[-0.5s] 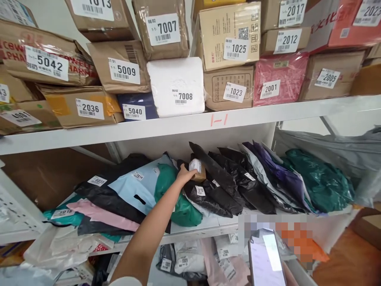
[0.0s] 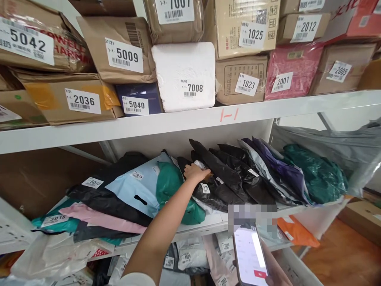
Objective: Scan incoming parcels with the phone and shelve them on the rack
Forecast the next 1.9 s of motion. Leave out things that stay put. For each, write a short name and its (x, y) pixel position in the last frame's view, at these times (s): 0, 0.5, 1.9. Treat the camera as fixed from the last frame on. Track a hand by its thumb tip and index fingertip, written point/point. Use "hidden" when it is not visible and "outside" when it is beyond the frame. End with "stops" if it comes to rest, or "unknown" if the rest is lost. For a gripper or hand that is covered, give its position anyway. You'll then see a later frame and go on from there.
smartphone: (250, 254) (249, 249) (208, 214)
small brown parcel with white label: (199, 168) hidden (195, 175)
right hand: (270, 275)/(251, 235) (267, 273)/(247, 229) (217, 228)/(209, 201)

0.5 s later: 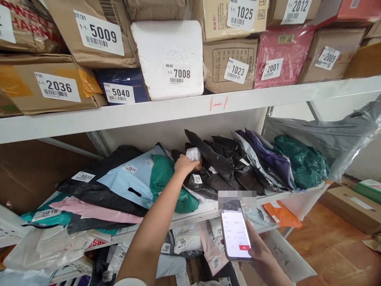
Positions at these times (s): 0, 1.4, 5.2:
smartphone: (236, 230) (197, 201) hidden
small brown parcel with white label: hidden (187, 166) outside
right hand: (250, 250)/(236, 214) (203, 213)/(198, 189) unknown

